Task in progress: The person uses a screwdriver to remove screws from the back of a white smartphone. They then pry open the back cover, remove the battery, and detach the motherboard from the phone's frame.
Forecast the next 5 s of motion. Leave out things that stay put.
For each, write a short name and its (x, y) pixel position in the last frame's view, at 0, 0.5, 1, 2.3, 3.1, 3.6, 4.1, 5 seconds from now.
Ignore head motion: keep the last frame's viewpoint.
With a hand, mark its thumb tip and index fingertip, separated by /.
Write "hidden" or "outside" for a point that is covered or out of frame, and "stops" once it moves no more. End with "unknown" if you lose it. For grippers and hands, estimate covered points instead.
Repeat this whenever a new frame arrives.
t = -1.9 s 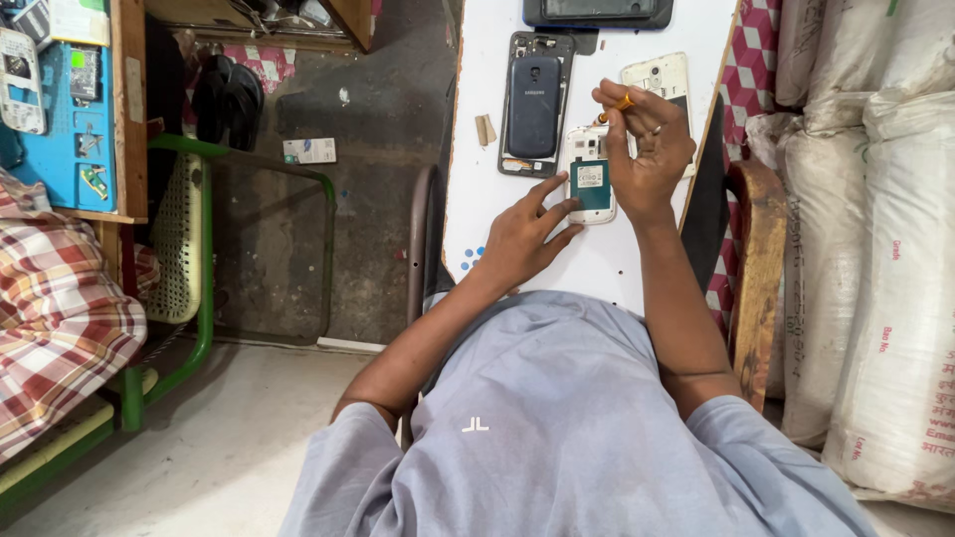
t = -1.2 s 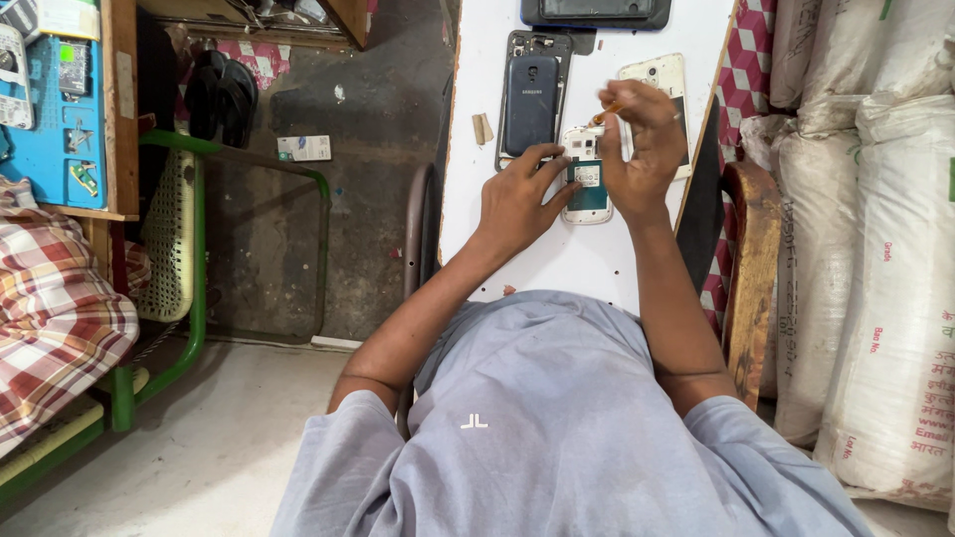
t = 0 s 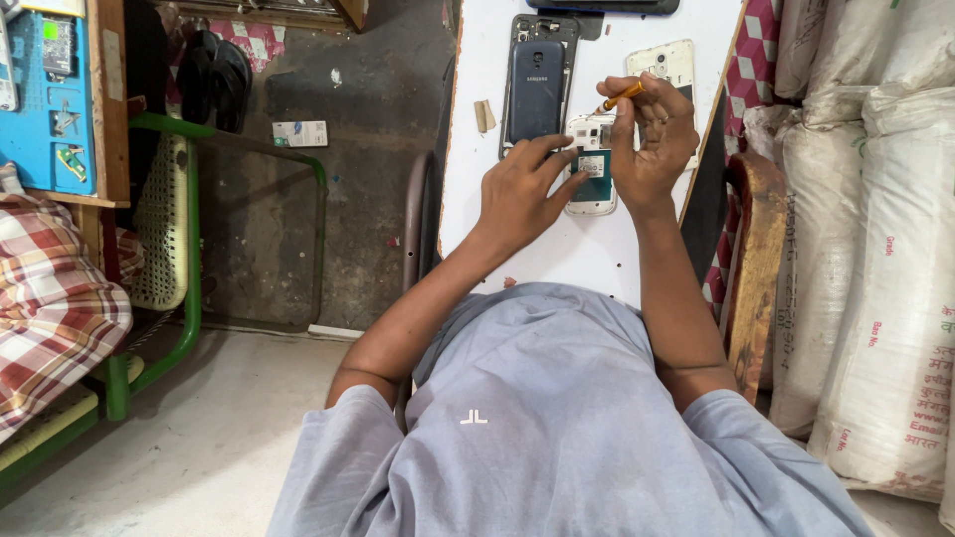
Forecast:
white smartphone with open back: (591, 164) (589, 165) (589, 165) (594, 154) (597, 146) stops
orange screwdriver: (616, 98) (640, 95) (658, 97) (664, 185) (655, 186) (657, 184) (657, 183) (649, 188)
left hand: (586, 172)/(578, 149) (646, 475)/(592, 508) (607, 411)/(618, 449) (590, 210)/(588, 183) (591, 204)/(591, 175) stops
right hand: (623, 102)/(643, 76) (650, 94)/(680, 64) (671, 95)/(707, 67) (667, 186)/(703, 172) (656, 189)/(684, 182) (661, 184)/(689, 177) (661, 185)/(689, 175) (644, 189)/(665, 187)

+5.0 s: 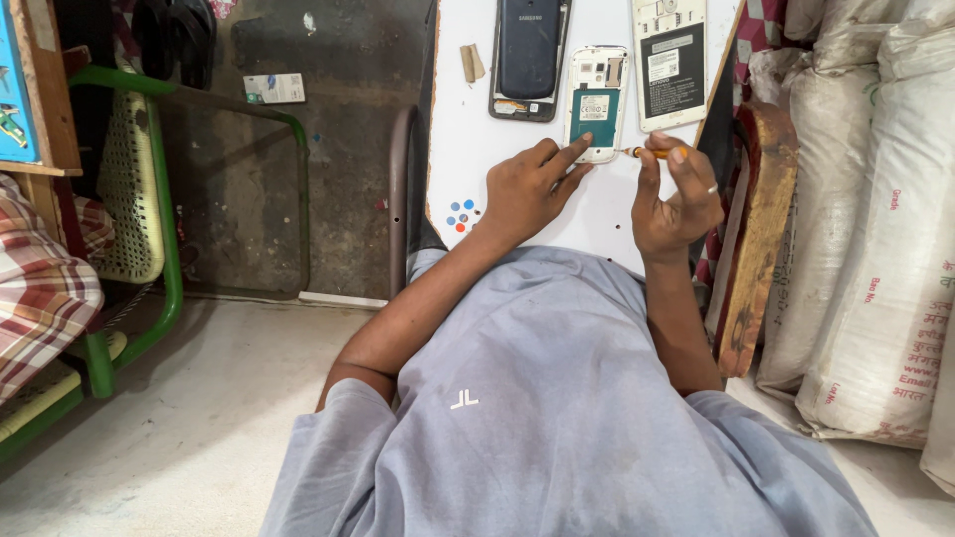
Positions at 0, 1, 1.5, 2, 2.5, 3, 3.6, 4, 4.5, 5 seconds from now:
white smartphone with open back: (594, 104) (595, 103) (595, 105) (596, 107) (595, 102) (597, 92) (597, 78) stops
orange screwdriver: (652, 154) (641, 148) (642, 150) (639, 157) (637, 147) (642, 133) (648, 118) stops
left hand: (589, 168)/(588, 137) (587, 167)/(587, 135) (588, 168)/(588, 136) (587, 169)/(587, 136) (588, 165)/(586, 136) (591, 158)/(589, 125) (592, 142)/(589, 112) stops
right hand: (646, 154)/(670, 152) (630, 153)/(650, 142) (635, 154)/(657, 144) (624, 159)/(646, 151) (635, 149)/(649, 136) (645, 135)/(664, 117) (656, 119)/(672, 108) (651, 115)/(665, 101) (635, 120)/(664, 107) (656, 106)/(676, 90)

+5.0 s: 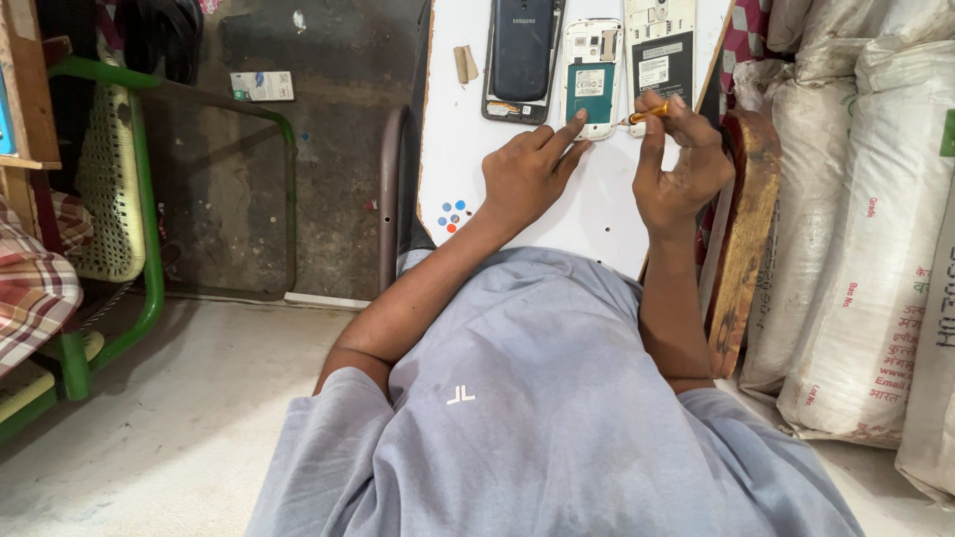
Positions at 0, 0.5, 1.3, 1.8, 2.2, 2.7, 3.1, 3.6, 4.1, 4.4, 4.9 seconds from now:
orange screwdriver: (642, 115) (637, 121) (644, 118) (643, 121) (646, 121) (639, 115) (655, 118) (630, 124) (615, 136) (601, 136) (594, 140)
left hand: (587, 144)/(583, 112) (585, 142)/(582, 109) (585, 145)/(583, 111) (584, 143)/(582, 109) (585, 142)/(582, 110) (583, 143)/(580, 110) (584, 142)/(581, 110) (585, 142)/(581, 107) (586, 141)/(559, 83) stops
right hand: (650, 111)/(670, 94) (639, 124)/(656, 114) (648, 120)/(667, 107) (648, 120)/(667, 116) (649, 121)/(674, 109) (644, 118)/(663, 102) (659, 119)/(691, 106) (635, 127)/(668, 109) (602, 136)/(639, 131) (588, 137)/(605, 126) (585, 141)/(601, 129)

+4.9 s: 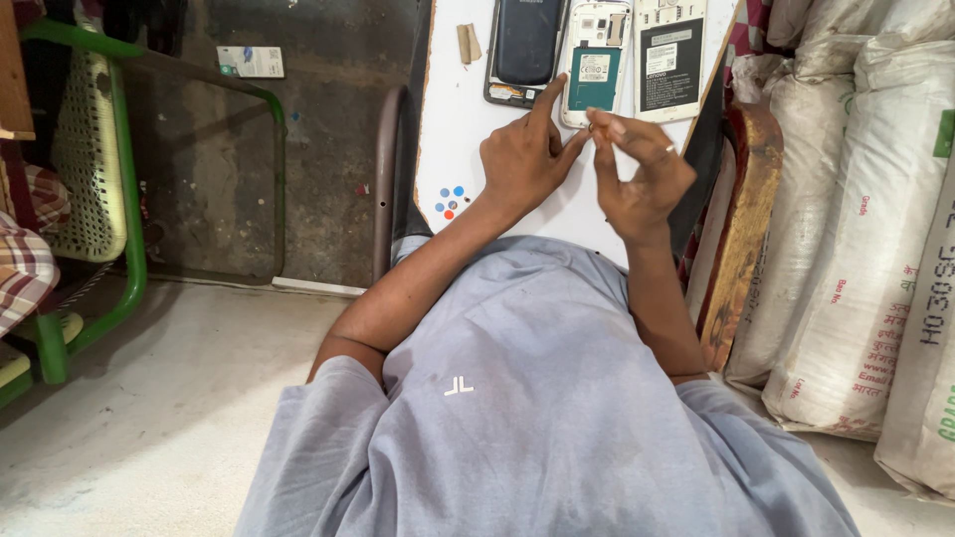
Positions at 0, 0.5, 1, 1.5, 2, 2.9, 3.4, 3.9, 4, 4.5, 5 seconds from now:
left hand: (588, 135)/(559, 73) (590, 135)/(560, 74) (591, 134)/(561, 72) (590, 137)/(561, 75) (589, 136)/(561, 72) (591, 136)/(561, 75) (587, 137)/(561, 73) (590, 136)/(560, 74) (588, 137)/(563, 71) (589, 132)/(575, 86) (588, 132)/(577, 85)
right hand: (592, 133)/(610, 121) (599, 126)/(622, 117) (612, 125)/(634, 107) (604, 116)/(623, 104) (593, 129)/(603, 113) (596, 129)/(606, 115) (585, 120)/(613, 107) (598, 121)/(611, 107) (577, 134)/(602, 114) (606, 117)/(616, 106) (612, 115)/(628, 97)

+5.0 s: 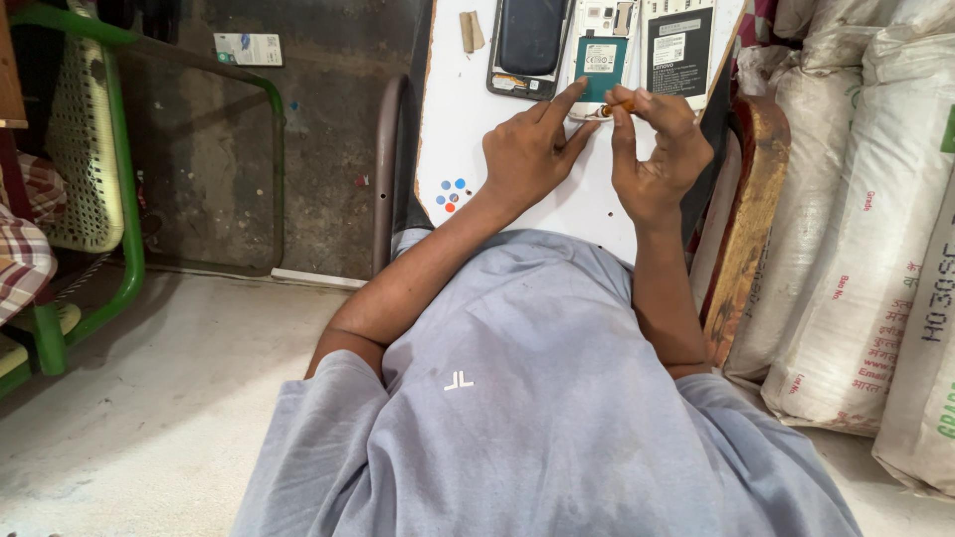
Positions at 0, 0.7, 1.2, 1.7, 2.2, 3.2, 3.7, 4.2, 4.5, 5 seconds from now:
white smartphone with open back: (601, 57) (604, 57) (599, 66) (580, 118) (579, 119) (669, 152) (670, 144) (631, 104) (630, 84) (628, 92)
orange screwdriver: (615, 109) (649, 110) (672, 96) (641, 46) (611, 55) (598, 79) (588, 61) (576, 38) stops
left hand: (595, 125)/(584, 77) (595, 129)/(592, 96) (588, 134)/(582, 110) (575, 183)/(570, 161) (576, 185)/(569, 161) (605, 129)/(594, 87) (597, 39)/(602, 5) (610, 73)/(614, 21) (596, 59)/(632, 25) (601, 37)/(652, 29)
right hand: (620, 108)/(638, 90) (660, 112)/(691, 101) (684, 57)/(717, 25) (621, 13)/(650, 14) (606, 122)/(623, 109) (683, 169)/(685, 167) (685, 159)/(689, 159) (631, 120)/(644, 126) (613, 112)/(634, 99) (608, 108)/(650, 75)

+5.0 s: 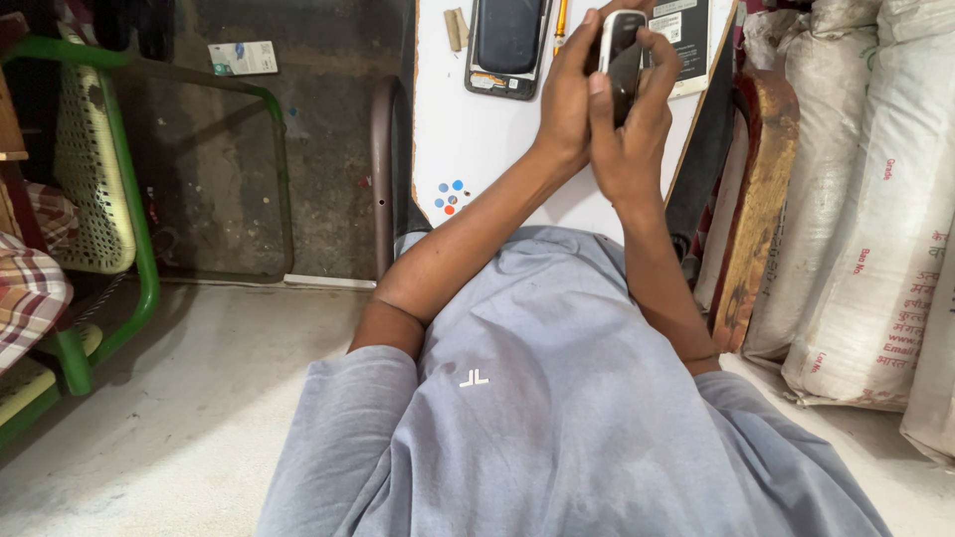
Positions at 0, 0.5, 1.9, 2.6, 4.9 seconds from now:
white smartphone with open back: (622, 69) (617, 80) (667, 112) (645, 72) (674, 72)
left hand: (589, 12)/outside (580, 4)/outside (561, 27)/(619, 13) (600, 64)/(646, 52) unknown
right hand: (602, 88)/(645, 48) (589, 115)/(636, 50) (723, 73)/(623, 48) (613, 80)/(701, 1) (712, 93)/(699, 74)

